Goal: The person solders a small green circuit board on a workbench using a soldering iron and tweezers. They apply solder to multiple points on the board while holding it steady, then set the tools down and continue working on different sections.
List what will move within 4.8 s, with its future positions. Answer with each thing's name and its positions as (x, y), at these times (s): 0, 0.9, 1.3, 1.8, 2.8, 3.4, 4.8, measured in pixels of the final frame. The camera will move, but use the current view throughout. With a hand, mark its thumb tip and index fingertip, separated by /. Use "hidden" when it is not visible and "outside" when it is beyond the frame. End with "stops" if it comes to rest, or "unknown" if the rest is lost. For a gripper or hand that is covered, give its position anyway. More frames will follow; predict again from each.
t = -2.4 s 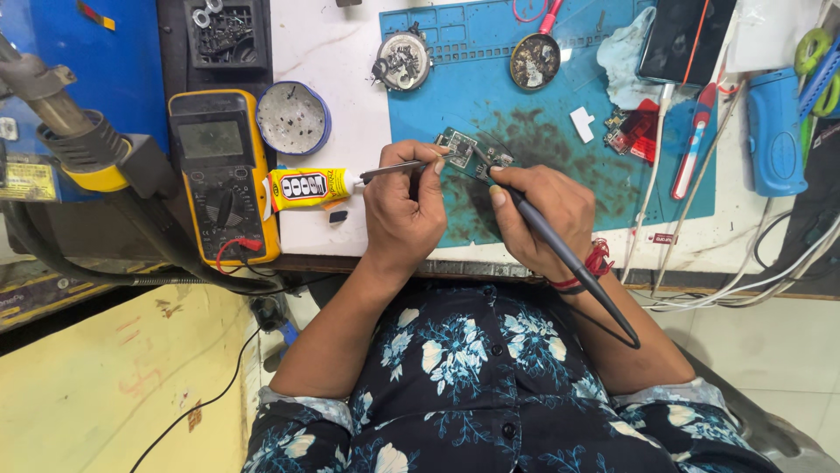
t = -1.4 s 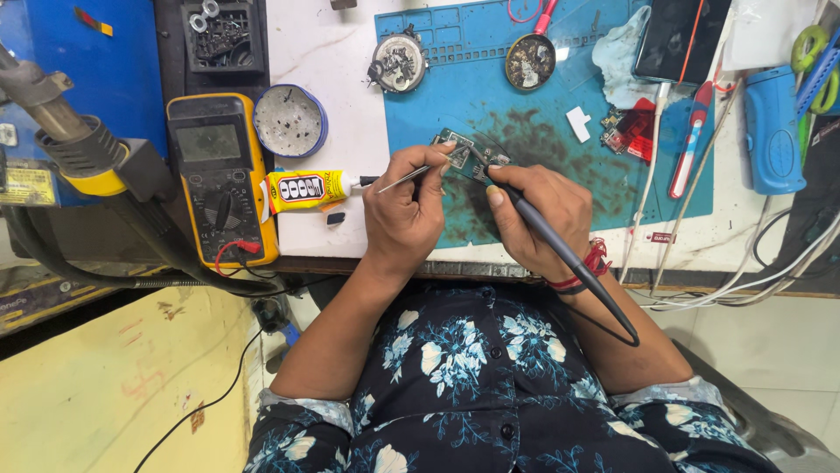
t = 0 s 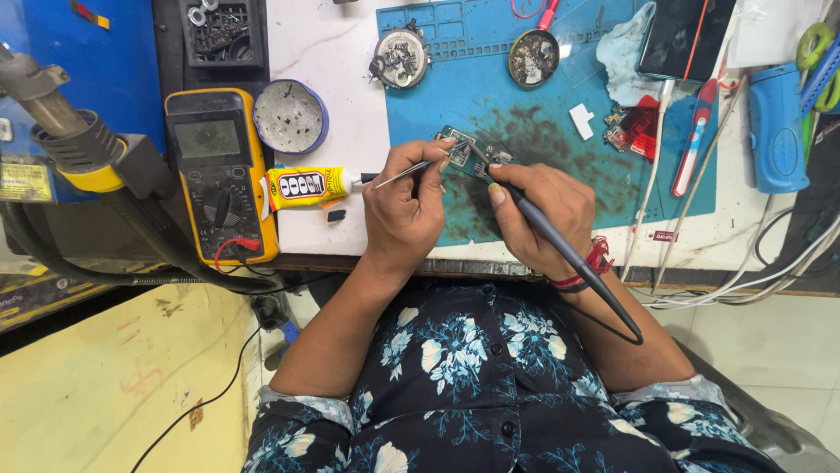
soldering iron: (534, 215) (534, 218) (534, 218) (536, 219) (509, 195) (546, 214) (540, 225)
right hand: (493, 185)/(498, 169) (491, 191)/(495, 176) (492, 192)/(494, 175) (496, 192)/(495, 179) (494, 180)/(486, 157) (497, 187)/(519, 163) (493, 195)/(502, 187)

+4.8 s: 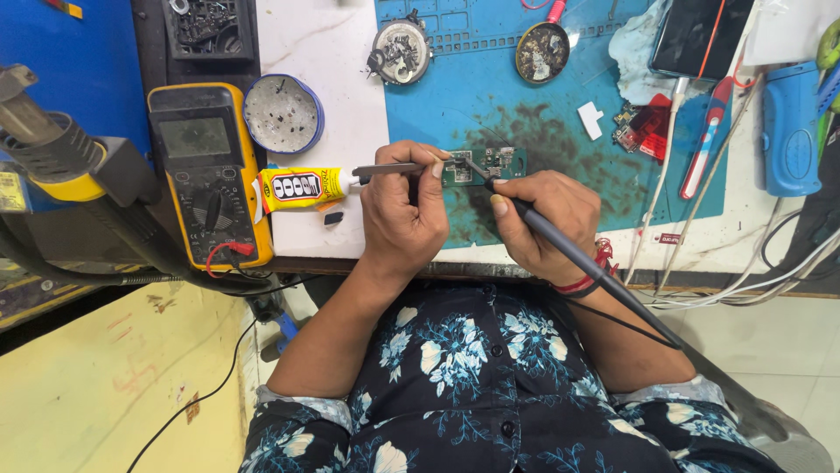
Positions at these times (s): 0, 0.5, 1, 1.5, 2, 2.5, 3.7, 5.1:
small green circuit board: (482, 166) (483, 166) (482, 166) (481, 165) (482, 166) (482, 166) (481, 166) (466, 175)
right hand: (495, 194)/(505, 186) (496, 192)/(505, 186) (496, 192)/(505, 183) (495, 192)/(504, 183) (498, 188)/(508, 179) (496, 191)/(505, 182) (493, 191)/(503, 183) (495, 183)/(508, 165)

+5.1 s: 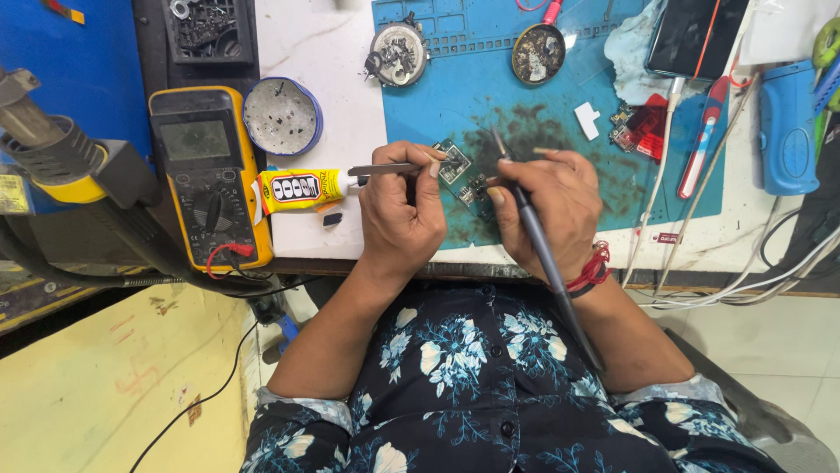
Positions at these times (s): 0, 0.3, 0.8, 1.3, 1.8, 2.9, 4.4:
right hand: (493, 184)/(506, 166) (495, 201)/(507, 185) (482, 203)/(495, 188) (483, 202)/(495, 190) (485, 203)/(496, 190) (486, 201)/(497, 188) (488, 195)/(497, 186)

